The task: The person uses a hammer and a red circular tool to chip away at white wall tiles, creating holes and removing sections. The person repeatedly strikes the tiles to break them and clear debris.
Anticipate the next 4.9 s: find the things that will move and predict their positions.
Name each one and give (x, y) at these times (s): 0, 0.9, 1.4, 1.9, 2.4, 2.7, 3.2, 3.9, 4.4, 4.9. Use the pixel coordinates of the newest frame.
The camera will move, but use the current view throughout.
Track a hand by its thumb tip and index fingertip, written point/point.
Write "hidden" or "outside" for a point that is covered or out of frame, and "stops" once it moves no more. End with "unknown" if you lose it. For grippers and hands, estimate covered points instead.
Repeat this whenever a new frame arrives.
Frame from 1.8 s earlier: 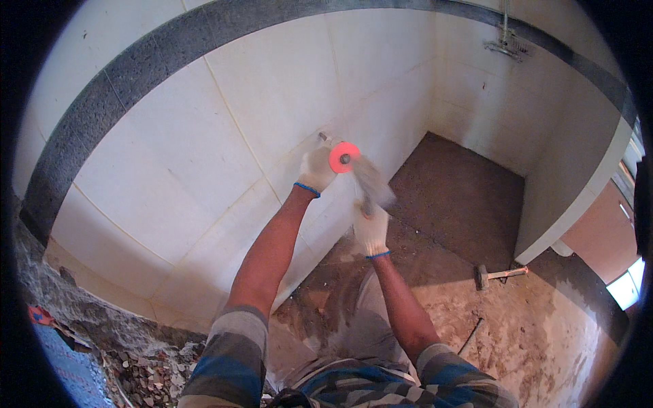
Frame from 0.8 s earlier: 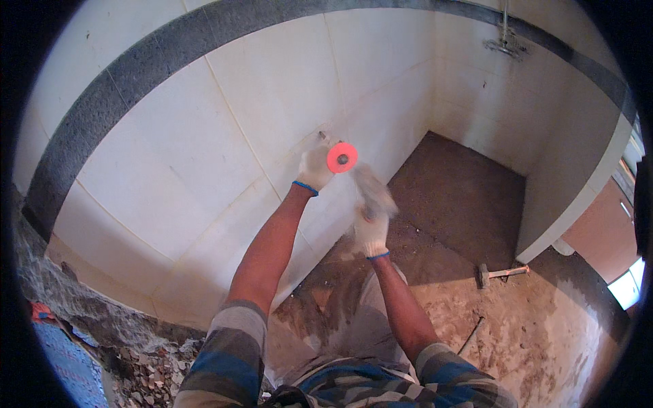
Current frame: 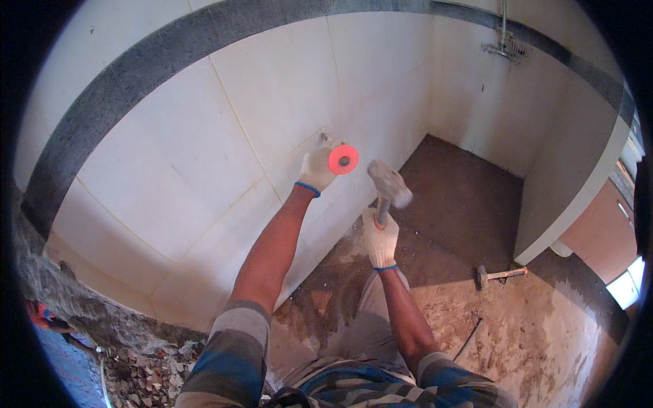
chisel with red hand guard: (343, 159) (346, 160) (352, 149) (347, 151) (344, 153) (346, 153) (344, 153) (342, 157) (342, 157) (346, 173)
sledgehammer with black and orange handle: (386, 198) (373, 199) (361, 184) (367, 183) (364, 185) (403, 211) (364, 182) (404, 202) (395, 214) (377, 202)
left hand: (344, 159)/(342, 148) (345, 161)/(345, 150) (350, 154)/(348, 143) (347, 155)/(344, 144) (345, 155)/(344, 144) (345, 155)/(343, 145) (342, 157)/(341, 148) (342, 157)/(341, 148) (341, 158)/(341, 147) (349, 171)/(346, 162)
right hand: (366, 211)/(368, 218) (365, 216)/(368, 223) (354, 201)/(360, 206) (358, 207)/(362, 215) (359, 208)/(365, 214) (367, 199)/(367, 204) (358, 202)/(361, 207) (367, 203)/(367, 212) (360, 206)/(364, 203) (361, 217)/(365, 222)

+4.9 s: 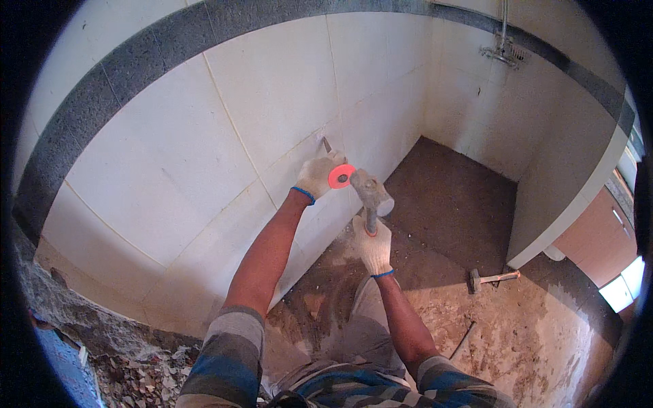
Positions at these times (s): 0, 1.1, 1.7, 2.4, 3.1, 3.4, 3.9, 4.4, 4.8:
chisel with red hand guard: (341, 175) (344, 156) (340, 148) (339, 160) (348, 153) (348, 158) (344, 157) stops
sledgehammer with black and orange handle: (371, 206) (393, 209) (357, 180) (387, 216) (374, 189) (388, 196) (362, 185) (362, 188) (373, 190)
left hand: (344, 174)/(341, 164) (346, 158)/(341, 145) (343, 153)/(340, 141) (341, 162)/(338, 151) (348, 154)/(343, 142) (347, 158)/(344, 149) stops
right hand: (355, 222)/(359, 226) (361, 206)/(364, 214) (351, 205)/(357, 208) (358, 214)/(364, 208) (362, 207)/(368, 216) (362, 202)/(367, 215) (352, 208)/(356, 214) (358, 209)/(363, 216) (361, 211)/(363, 219)

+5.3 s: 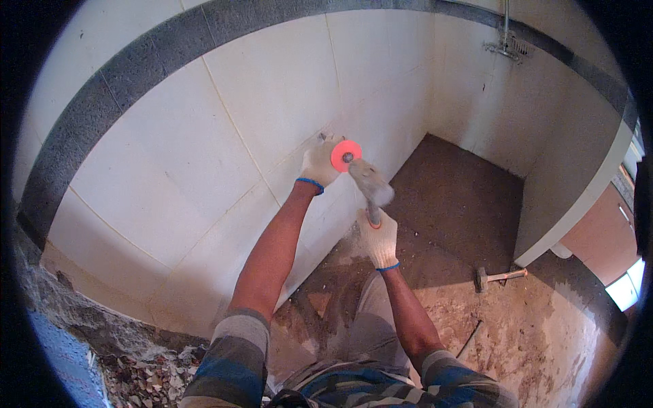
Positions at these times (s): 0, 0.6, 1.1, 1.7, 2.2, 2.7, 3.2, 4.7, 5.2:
chisel with red hand guard: (346, 156) (344, 168) (286, 338) (281, 365) stops
sledgehammer with black and orange handle: (372, 196) (396, 229) (403, 258) (340, 163) (342, 157) (343, 157) (346, 156) (353, 155) (356, 153)
left hand: (348, 157)/(344, 147) (347, 168)/(342, 158) (291, 336)/(292, 326) (290, 360)/(282, 350) (290, 360)/(285, 349) (296, 361)/(290, 353) stops
right hand: (360, 214)/(364, 220) (384, 247)/(389, 257) (394, 273)/(399, 282) (330, 178)/(332, 189) (330, 172)/(331, 181) (332, 171)/(335, 182) (336, 171)/(339, 181) (345, 171)/(346, 181) (344, 166)/(346, 178)

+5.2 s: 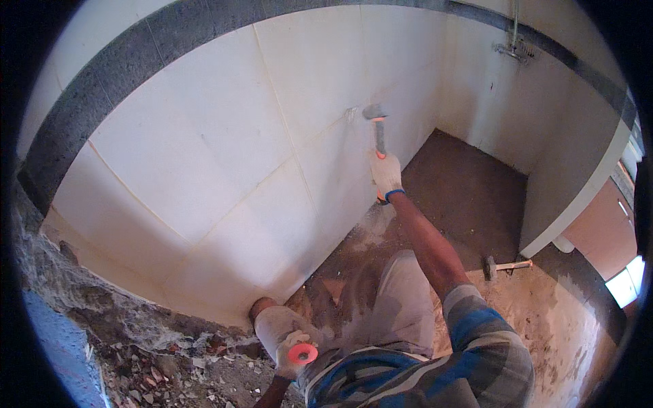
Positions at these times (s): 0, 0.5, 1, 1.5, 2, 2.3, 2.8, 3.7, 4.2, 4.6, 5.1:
sledgehammer with black and orange handle: (380, 139) (383, 136) (394, 144) (380, 128) (392, 135) (369, 135) (361, 262) (393, 140) (400, 170) (373, 142) (369, 142)
left hand: (313, 349)/(305, 339) (312, 349)/(305, 339) (312, 351)/(305, 338) (309, 351)/(304, 341) (302, 344)/(302, 335) (308, 348)/(304, 337) (310, 356)/(304, 343) (304, 351)/(298, 340) (295, 348)/(297, 339) (302, 348)/(299, 337) (308, 349)/(302, 338)
right hand: (368, 150)/(368, 162) (371, 148)/(370, 158) (377, 153)/(374, 166) (369, 139)/(371, 150) (378, 145)/(377, 156) (359, 151)/(361, 162) (353, 272)/(357, 280) (360, 161)/(362, 165) (369, 186)/(369, 196) (356, 164)/(360, 175) (350, 162)/(354, 174)

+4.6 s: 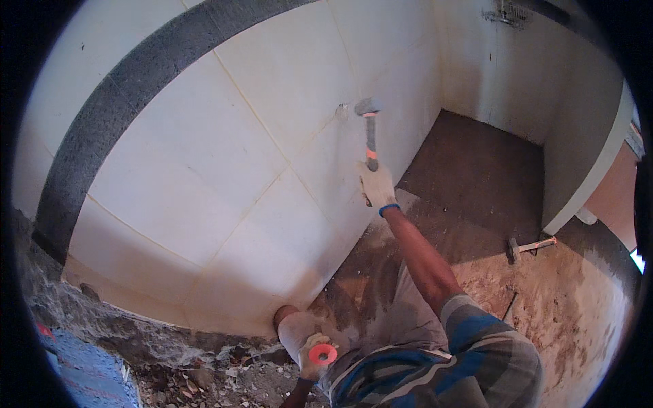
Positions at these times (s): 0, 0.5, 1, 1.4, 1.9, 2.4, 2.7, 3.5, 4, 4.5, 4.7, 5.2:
sledgehammer with black and orange handle: (370, 138) (367, 138) (365, 140) (356, 139) (365, 136) (372, 132) (370, 129) (368, 134) (378, 132) (379, 144) (398, 138) (391, 127)
right hand: (356, 163)/(363, 173) (350, 161)/(357, 174) (356, 167)/(361, 175) (346, 164)/(353, 176) (351, 161)/(359, 173) (350, 155)/(355, 166) (356, 156)/(361, 165) (358, 161)/(364, 171) (365, 157)/(371, 167) (365, 168)/(370, 178) (361, 159)/(362, 168) (357, 148)/(359, 161)

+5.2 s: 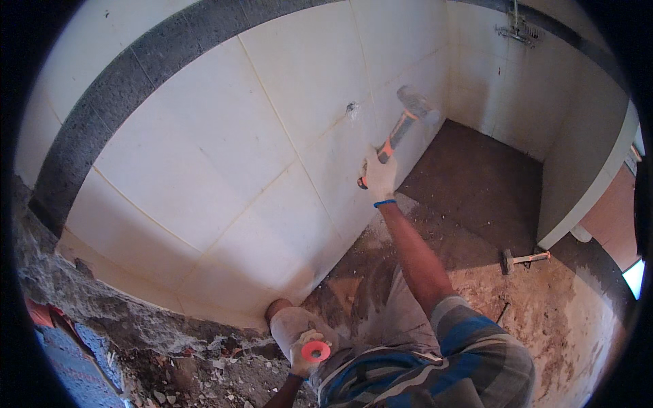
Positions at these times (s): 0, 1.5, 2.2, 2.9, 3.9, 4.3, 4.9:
chisel with red hand guard: (315, 352) (309, 358) (327, 352) (329, 343) (322, 355) stops
sledgehammer with black and orange handle: (399, 131) (359, 269) (368, 272) (383, 275) (401, 167) (432, 147) (467, 164)
right hand: (365, 148)/(365, 161) (363, 290)/(371, 297) (371, 279)/(377, 287) (379, 262)/(380, 265) (384, 215)/(388, 204) (379, 165)/(386, 162) (404, 164)/(410, 165)

